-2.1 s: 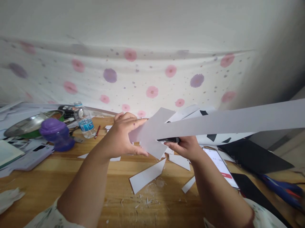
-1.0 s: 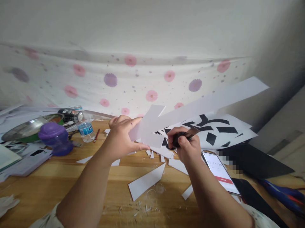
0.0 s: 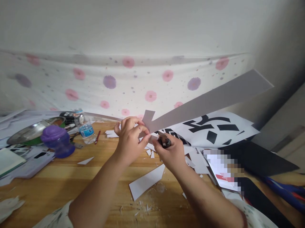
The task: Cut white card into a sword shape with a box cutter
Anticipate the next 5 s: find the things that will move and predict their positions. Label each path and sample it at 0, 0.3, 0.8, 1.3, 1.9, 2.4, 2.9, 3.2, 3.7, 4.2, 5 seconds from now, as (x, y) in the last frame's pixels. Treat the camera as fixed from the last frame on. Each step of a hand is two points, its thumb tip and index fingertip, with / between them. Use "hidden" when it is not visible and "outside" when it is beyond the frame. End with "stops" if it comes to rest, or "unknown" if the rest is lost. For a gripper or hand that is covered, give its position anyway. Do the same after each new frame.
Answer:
white card sword cutout: (157, 125) (157, 124) (157, 124) (158, 123) (153, 121) (154, 119) (158, 126) (158, 128) (155, 129) (132, 164) (118, 177)
black box cutter: (165, 142) (165, 140) (173, 136) (174, 136) (170, 136) (177, 133) (179, 133) (177, 137) (191, 128) (177, 142) (178, 176)
left hand: (146, 132)/(147, 135) (145, 134)/(147, 138) (145, 133)/(146, 134) (147, 132)/(147, 136) (146, 134)/(146, 121) (146, 135)/(147, 122) (148, 142)/(150, 125) (149, 144)/(151, 128) (143, 146)/(146, 130) (131, 162)/(133, 139) (144, 183)/(147, 169)
right hand: (155, 140)/(162, 148) (154, 140)/(161, 147) (160, 132)/(164, 135) (162, 130)/(166, 134) (157, 135)/(159, 135) (165, 132)/(164, 134) (165, 134)/(161, 134) (168, 136)/(165, 138) (181, 118)/(182, 124) (166, 133)/(168, 139) (171, 181)/(170, 173)

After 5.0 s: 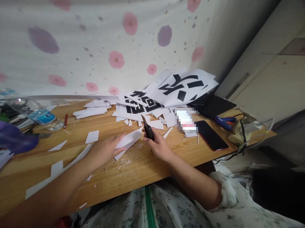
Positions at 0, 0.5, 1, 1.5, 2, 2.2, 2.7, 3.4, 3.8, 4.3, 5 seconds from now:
white card sword cutout: (94, 148) (91, 153) (86, 161) (86, 161) (88, 161) (88, 161) (88, 161) (87, 162) (88, 161) (87, 161) (84, 155)
black box cutter: (149, 132) (150, 131) (152, 129) (142, 145) (139, 147) (139, 147) (136, 148) (137, 155) (139, 162) (138, 166) (147, 151)
left hand: (123, 146)/(125, 135) (124, 144)/(124, 135) (121, 149)/(121, 143) (119, 149)/(125, 147) (122, 148)/(127, 148) (121, 148)/(127, 147) (122, 148)/(126, 148) (121, 148)/(126, 148) (120, 149)/(127, 148) (121, 148)/(128, 147) (117, 143)/(124, 141)
right hand: (143, 137)/(142, 132) (152, 127)/(148, 121) (141, 128)/(146, 125) (135, 142)/(130, 135) (133, 144)/(128, 137) (133, 144)/(129, 138) (132, 145)/(126, 139) (135, 150)/(127, 142) (138, 154)/(129, 146) (138, 158)/(128, 148) (148, 143)/(137, 137)

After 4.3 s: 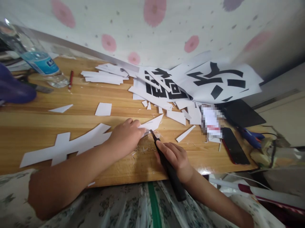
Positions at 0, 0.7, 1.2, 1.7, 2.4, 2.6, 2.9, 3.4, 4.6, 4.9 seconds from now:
white card sword cutout: (98, 137) (96, 131) (97, 117) (104, 114) (106, 115) (102, 117) (99, 113) (113, 101) (132, 83) (132, 85)
black box cutter: (167, 167) (175, 149) (173, 146) stops
left hand: (138, 133)/(143, 133) (136, 127)/(143, 126) (139, 124)/(149, 122) (140, 124)/(151, 118) (142, 124)/(153, 120) (141, 120)/(150, 114) (141, 119)/(149, 114) (146, 125)/(154, 122) (142, 108)/(142, 111) (137, 103)/(138, 108)
right hand: (159, 151)/(155, 140) (171, 137)/(162, 127) (163, 112)/(160, 120) (168, 109)/(160, 118) (168, 116)/(163, 116) (172, 113)/(167, 112) (169, 107)/(162, 105) (155, 115)/(155, 119) (141, 126)/(147, 129) (141, 129)/(147, 131)

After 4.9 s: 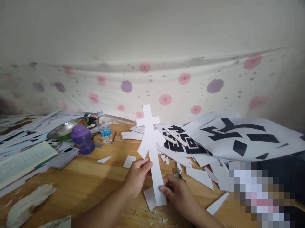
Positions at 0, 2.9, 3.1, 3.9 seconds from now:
white card sword cutout: (152, 146) (159, 147) (157, 149) (152, 163)
right hand: (158, 186)/(164, 191) (162, 189)/(167, 194) (160, 194)/(166, 198) (157, 136)/(158, 133)

